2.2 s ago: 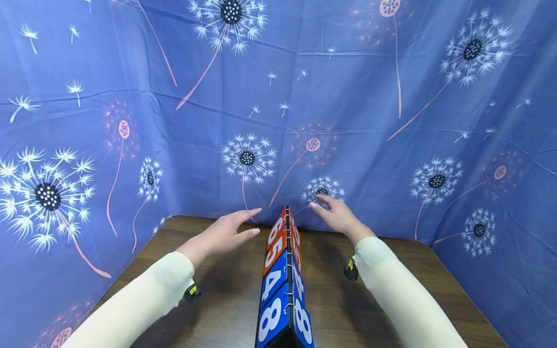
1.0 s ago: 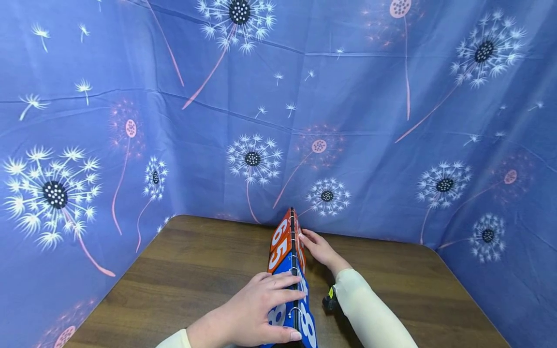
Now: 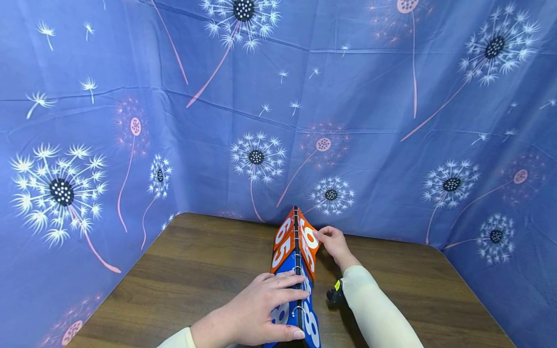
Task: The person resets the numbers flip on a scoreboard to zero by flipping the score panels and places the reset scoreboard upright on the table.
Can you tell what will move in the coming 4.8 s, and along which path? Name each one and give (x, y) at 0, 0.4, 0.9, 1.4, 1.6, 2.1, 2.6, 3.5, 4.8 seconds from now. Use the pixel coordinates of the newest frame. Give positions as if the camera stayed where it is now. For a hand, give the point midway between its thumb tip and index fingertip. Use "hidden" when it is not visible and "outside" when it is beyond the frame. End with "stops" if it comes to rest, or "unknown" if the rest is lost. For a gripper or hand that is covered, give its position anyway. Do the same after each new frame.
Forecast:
orange number card (6/5): (308, 233) (308, 233) (311, 232) (316, 225) (319, 221) (318, 205) (307, 195) (274, 204) (284, 232)
right hand: (321, 235) (321, 236) (323, 232) (330, 224) (334, 215) (337, 191) (315, 178) (288, 212) (290, 225)

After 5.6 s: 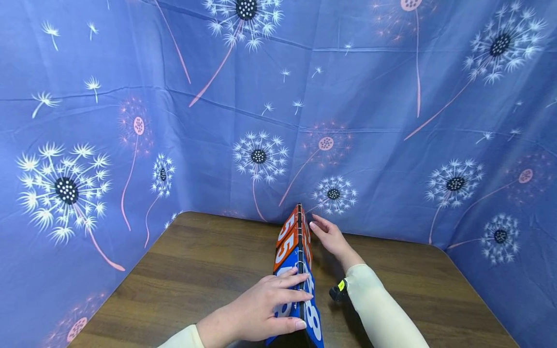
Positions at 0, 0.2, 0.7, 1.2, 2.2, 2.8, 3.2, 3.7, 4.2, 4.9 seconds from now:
orange number card (5/4): (305, 230) (305, 230) (306, 230) (309, 231) (311, 232) (320, 222) (323, 208) (314, 197) (299, 190) (273, 202)
right hand: (316, 221) (314, 228) (315, 233) (321, 234) (322, 236) (337, 218) (346, 200) (334, 182) (305, 180) (282, 208)

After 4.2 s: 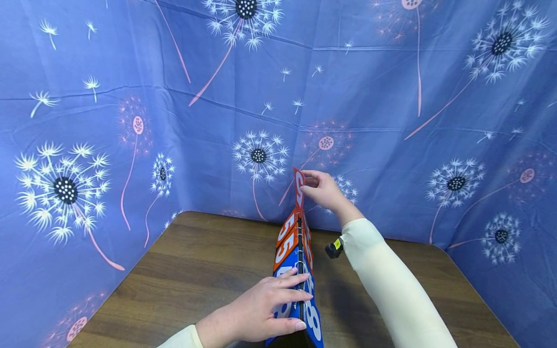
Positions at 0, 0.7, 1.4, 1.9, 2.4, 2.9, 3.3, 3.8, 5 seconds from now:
orange number card (5/4): (299, 189) (273, 201) (279, 230) (286, 230) stops
right hand: (305, 180) (282, 207) (289, 227) (287, 222) (297, 204) (312, 212) (309, 226) (311, 230) (325, 230)

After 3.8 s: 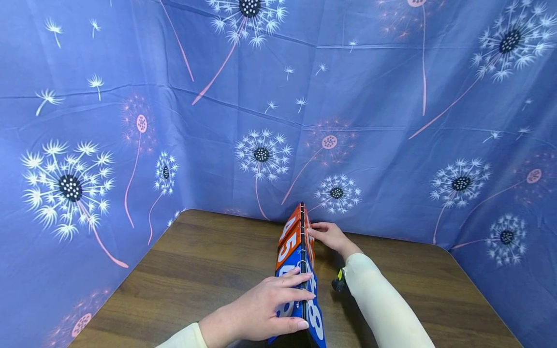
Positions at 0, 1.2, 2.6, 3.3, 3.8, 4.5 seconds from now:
orange number card (4/3): (309, 229) (316, 228) (314, 192) (295, 195) (276, 202) (286, 232)
right hand: (314, 230) (328, 230) (324, 177) (287, 185) (288, 211) (298, 223)

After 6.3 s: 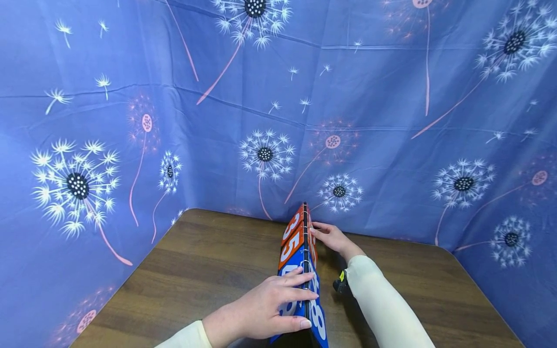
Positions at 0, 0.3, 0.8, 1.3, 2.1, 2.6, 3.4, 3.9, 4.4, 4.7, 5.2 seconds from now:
orange number card (3/2): (311, 229) (311, 229) (312, 229) (314, 228) (321, 227) (325, 224) (326, 199) (311, 190) (297, 187) (286, 190) (279, 219)
right hand: (315, 227) (316, 229) (319, 231) (323, 232) (334, 230) (342, 222) (351, 182) (321, 169) (299, 179) (293, 197) (300, 220)

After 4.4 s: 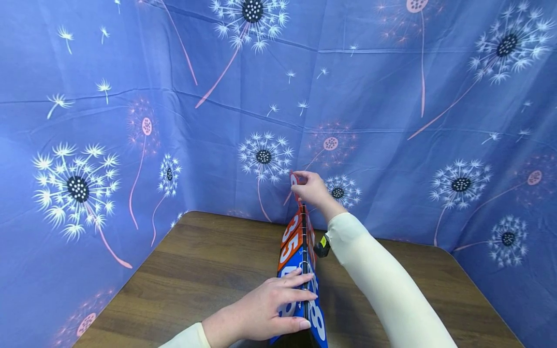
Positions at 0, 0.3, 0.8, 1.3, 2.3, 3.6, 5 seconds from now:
orange number card (3/2): (296, 189) (284, 192) (278, 220) (288, 233) (292, 226) stops
right hand: (297, 181) (291, 199) (298, 222) (300, 226) (317, 206) (319, 234) (325, 233)

